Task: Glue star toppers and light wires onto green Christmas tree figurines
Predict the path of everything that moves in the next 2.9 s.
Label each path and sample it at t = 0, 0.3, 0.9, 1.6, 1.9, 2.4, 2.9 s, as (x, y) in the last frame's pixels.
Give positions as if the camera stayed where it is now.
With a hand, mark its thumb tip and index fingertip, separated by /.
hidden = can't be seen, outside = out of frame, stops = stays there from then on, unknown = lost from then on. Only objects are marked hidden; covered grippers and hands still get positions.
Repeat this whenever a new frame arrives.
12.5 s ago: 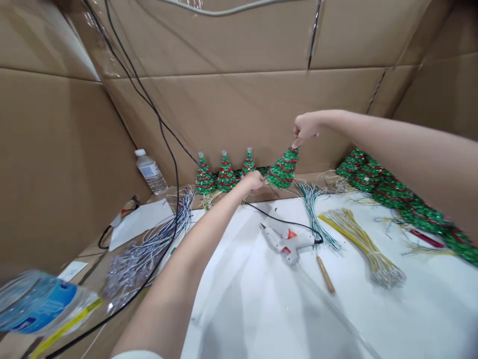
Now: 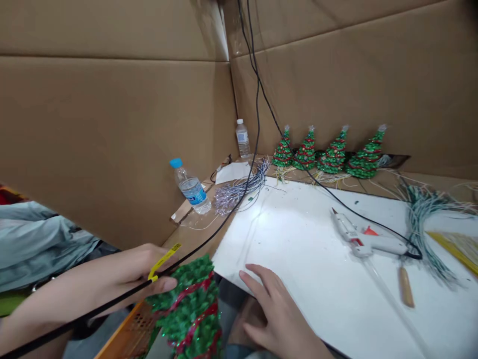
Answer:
green Christmas tree figurine without star: hidden (245, 272) (285, 246) (283, 226) (282, 222) (280, 220) (277, 221)
right hand: (251, 320)/(240, 275) (258, 329)/(259, 279) (287, 266)/(286, 237) (289, 218)/(288, 214) (288, 214)/(285, 209) (283, 212)/(286, 212) (279, 211)/(280, 203)

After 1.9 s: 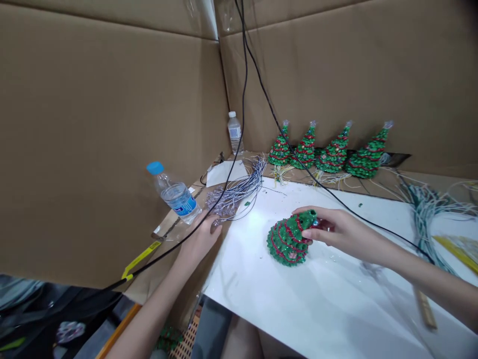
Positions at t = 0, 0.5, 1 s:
left hand: (219, 226)/(222, 221) (222, 224)/(223, 225) (238, 232)/(241, 234)
right hand: (300, 232)/(292, 222) (293, 228)/(294, 226) (287, 226)/(286, 214)

